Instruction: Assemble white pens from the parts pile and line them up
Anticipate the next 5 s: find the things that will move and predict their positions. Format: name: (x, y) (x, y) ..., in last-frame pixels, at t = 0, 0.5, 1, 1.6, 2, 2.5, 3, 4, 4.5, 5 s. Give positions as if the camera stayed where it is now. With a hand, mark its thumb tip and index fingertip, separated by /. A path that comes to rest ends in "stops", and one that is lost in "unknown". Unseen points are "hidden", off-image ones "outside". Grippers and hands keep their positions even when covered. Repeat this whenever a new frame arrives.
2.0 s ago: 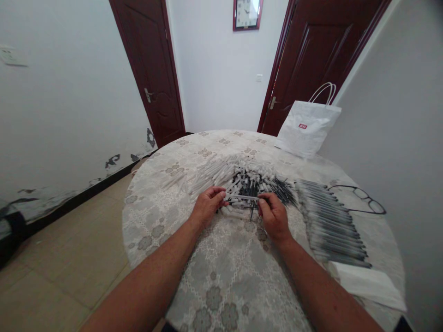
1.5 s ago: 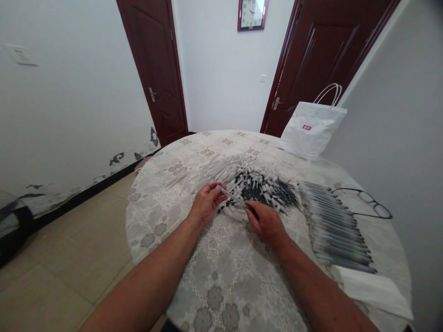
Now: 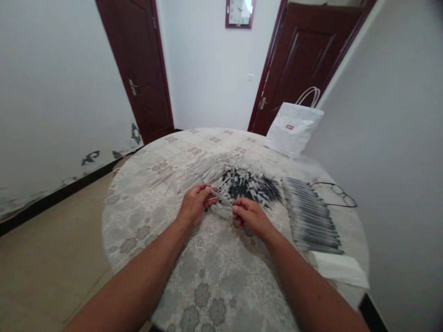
white pen: (224, 199) (231, 202) (308, 200) (309, 207) hidden hidden hidden hidden hidden hidden
left hand: (212, 188)/(212, 187) (228, 203)/(226, 199) (219, 197)/(218, 197) (216, 197)/(215, 197) (214, 198)/(214, 198) (214, 205)/(219, 202) (213, 209)/(221, 203) (211, 197)/(218, 191) (217, 192)/(216, 192) (218, 189)/(216, 192)
right hand: (233, 208)/(232, 208) (237, 208)/(236, 205) (309, 203)/(305, 201) (315, 211)/(310, 208) (292, 204)/(287, 202) (248, 201)/(245, 199) (248, 208)/(250, 207) (253, 196)/(252, 179) (255, 193)/(255, 183) (256, 192)/(258, 184)

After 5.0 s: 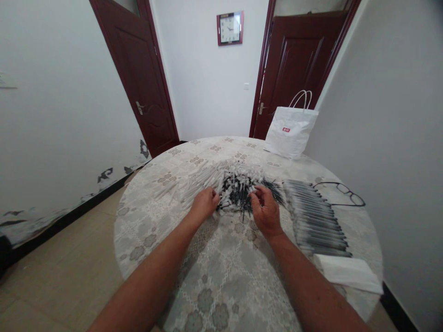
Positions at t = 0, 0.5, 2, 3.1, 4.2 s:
white pen barrel: (214, 192) (210, 201) (209, 199) (201, 197) (190, 195)
black ink refill: (257, 189) (255, 190) (235, 199) hidden hidden
left hand: (217, 196)/(216, 199) (218, 202)/(213, 200) (216, 200)/(216, 197) (204, 193)/(205, 197) (193, 190)/(194, 196)
right hand: (253, 196)/(255, 188) (256, 192)/(260, 188) (240, 201)/(238, 199) (240, 213)/(238, 211) (212, 224)/(206, 218)

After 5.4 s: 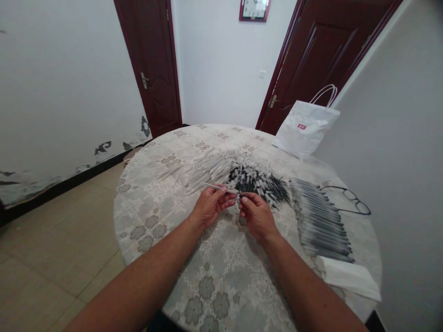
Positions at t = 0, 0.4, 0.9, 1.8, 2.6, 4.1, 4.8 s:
left hand: (228, 189)/(225, 188) (229, 191)/(225, 189) (231, 192)/(228, 190) (230, 192)/(227, 190) (231, 193)/(228, 191) (234, 195)/(232, 195) (234, 195)/(231, 195)
right hand: (243, 199)/(243, 195) (242, 200)/(242, 196) (243, 201)/(241, 197) (243, 200)/(241, 197) (242, 200)/(241, 198) (246, 201)/(243, 209) (243, 203)/(242, 201)

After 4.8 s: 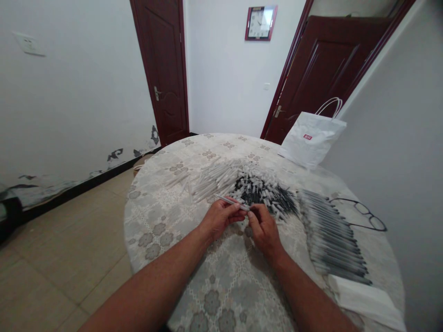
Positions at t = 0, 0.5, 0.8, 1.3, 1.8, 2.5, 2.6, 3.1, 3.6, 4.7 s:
white pen barrel: (233, 203) (233, 203) (234, 204) (235, 204) (238, 201) (256, 194) (257, 196) (258, 196) (251, 201) (235, 204)
left hand: (241, 205)/(238, 204) (240, 204)/(238, 204) (241, 206)/(238, 205) (243, 206)/(240, 207) (237, 200)/(236, 199) (231, 206)/(234, 202) (238, 216)/(246, 209) (241, 216)/(242, 217) (233, 201)/(233, 195) (224, 191)/(225, 193)
right hand: (251, 213)/(249, 211) (251, 212)/(249, 213) (252, 212)/(250, 220) (253, 211)/(251, 221) (259, 205)/(255, 218) (273, 202)/(274, 199) (274, 201)/(275, 200) (274, 201)/(274, 200) (270, 204)/(269, 203) (247, 216)/(241, 210)

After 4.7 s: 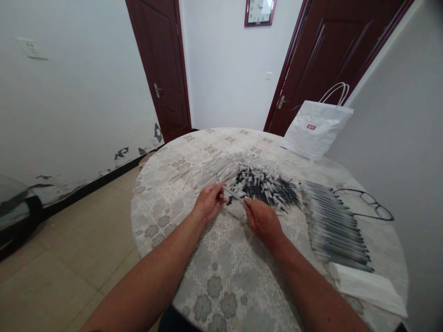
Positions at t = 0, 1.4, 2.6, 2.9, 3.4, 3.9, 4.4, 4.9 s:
white pen barrel: (235, 196) (257, 205) hidden hidden hidden hidden hidden hidden
black ink refill: hidden hidden hidden hidden hidden hidden (273, 194) (288, 188)
left hand: (223, 183)/(225, 186) (244, 203)/(243, 202) (236, 198)/(236, 203) (216, 187)/(218, 184) (211, 194)/(211, 189) (216, 196)/(214, 194) (210, 184)/(211, 181) (210, 176)/(208, 177)
right hand: (247, 208)/(241, 202) (276, 211)/(273, 213) (297, 196)/(296, 196) (269, 203)/(273, 202) (270, 207)/(271, 207) (271, 206)/(272, 207) (274, 197)/(273, 194) (285, 189)/(289, 181)

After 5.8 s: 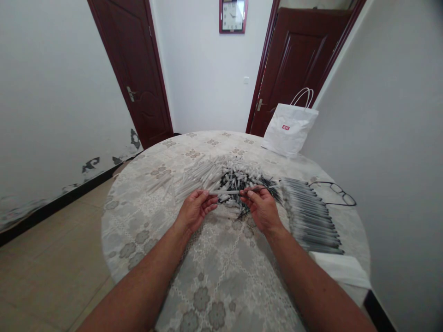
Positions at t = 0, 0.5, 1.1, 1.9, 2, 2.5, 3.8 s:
white pen barrel: (219, 193) (223, 194) (220, 193) (224, 202) (225, 201) (223, 203) (218, 198)
left hand: (210, 193)/(207, 194) (212, 194)/(208, 196) (209, 193)/(207, 195) (216, 197)/(215, 199) (217, 197)/(215, 198) (223, 200)/(224, 201) (211, 192)/(209, 197)
right hand: (249, 192)/(253, 190) (247, 195)/(250, 192) (267, 187)/(261, 182) (242, 197)/(235, 189) (239, 199)/(235, 189) (237, 200)/(232, 192) (243, 204)/(242, 201)

